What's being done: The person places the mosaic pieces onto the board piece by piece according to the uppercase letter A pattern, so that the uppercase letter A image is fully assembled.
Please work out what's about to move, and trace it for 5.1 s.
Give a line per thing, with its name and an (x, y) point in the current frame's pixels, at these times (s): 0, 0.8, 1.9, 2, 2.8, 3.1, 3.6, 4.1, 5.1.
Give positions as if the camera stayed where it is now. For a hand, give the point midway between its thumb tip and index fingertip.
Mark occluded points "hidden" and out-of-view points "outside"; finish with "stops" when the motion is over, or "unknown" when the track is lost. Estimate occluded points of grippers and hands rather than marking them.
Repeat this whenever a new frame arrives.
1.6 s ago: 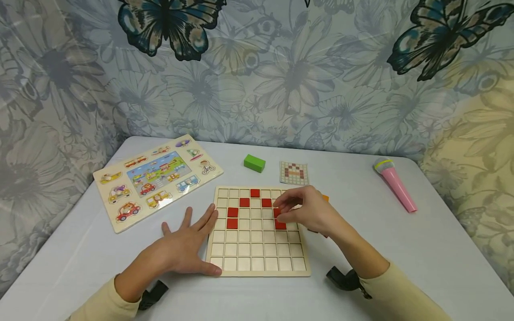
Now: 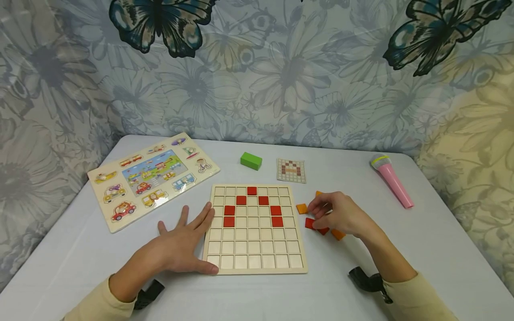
red square tile: (309, 223) (309, 223) (301, 222) (299, 223) (292, 226) (289, 226) (282, 228) (280, 231) (279, 233)
right hand: (317, 220) (318, 225) (309, 224) (307, 225) (300, 228) (297, 228) (291, 231) (290, 233) (288, 235)

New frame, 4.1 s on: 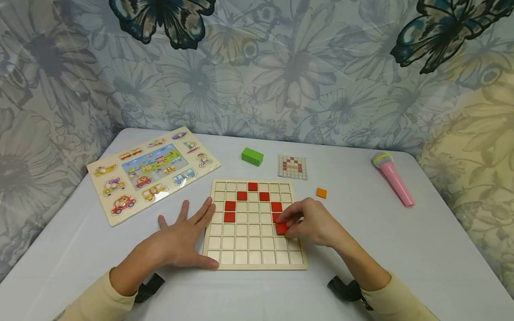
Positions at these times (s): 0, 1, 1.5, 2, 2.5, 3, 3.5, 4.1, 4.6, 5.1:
right hand: (291, 231) (289, 232) (289, 233) (289, 232) (292, 228) (304, 226) (322, 222) (332, 227) (331, 228) (328, 229)

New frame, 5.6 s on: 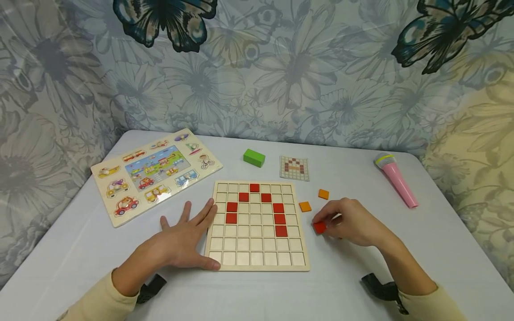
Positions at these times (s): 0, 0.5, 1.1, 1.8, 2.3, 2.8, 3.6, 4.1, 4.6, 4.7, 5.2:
red square tile: (320, 227) (314, 226) (301, 222) (284, 221) (271, 219) (254, 222) (237, 228) (232, 229) stops
right hand: (328, 228) (321, 227) (308, 224) (292, 224) (277, 222) (260, 227) (243, 232) (238, 232) (238, 232) stops

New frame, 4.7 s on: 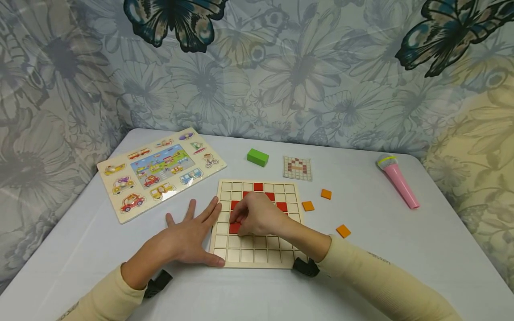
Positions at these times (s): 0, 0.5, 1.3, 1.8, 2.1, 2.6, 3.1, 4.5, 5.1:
orange square tile: (308, 206) (308, 206) (308, 206) (308, 206) (308, 206) (308, 206) (309, 205) (307, 202) (297, 202)
right hand: (243, 230) (246, 227) (278, 206) (306, 199) (313, 200) (316, 204) (316, 208) (313, 205) (303, 206)

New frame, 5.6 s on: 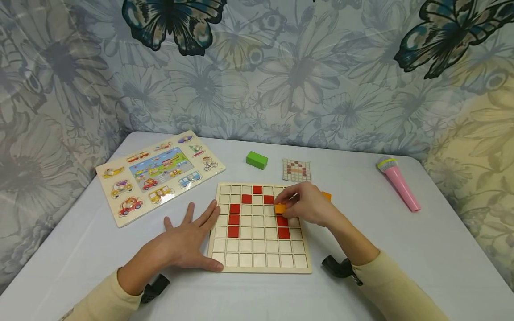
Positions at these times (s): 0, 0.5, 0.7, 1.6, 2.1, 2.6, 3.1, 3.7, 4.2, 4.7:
orange square tile: (280, 208) (267, 210) (261, 212) (247, 220) stops
right hand: (286, 211) (274, 215) (267, 218) (254, 224) (253, 224) (253, 225) (257, 220) (276, 207) (297, 194) (313, 184)

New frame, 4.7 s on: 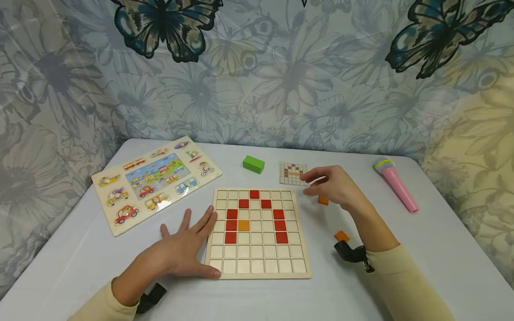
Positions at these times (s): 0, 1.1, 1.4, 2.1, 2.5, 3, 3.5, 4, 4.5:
orange square tile: (323, 200) (323, 200) (323, 199) (323, 199) (320, 197) (314, 195) (305, 199) (294, 205) (281, 210)
right hand: (310, 186) (329, 197) (330, 201) (330, 202) (328, 199) (321, 198) (312, 201) (302, 206) (288, 212)

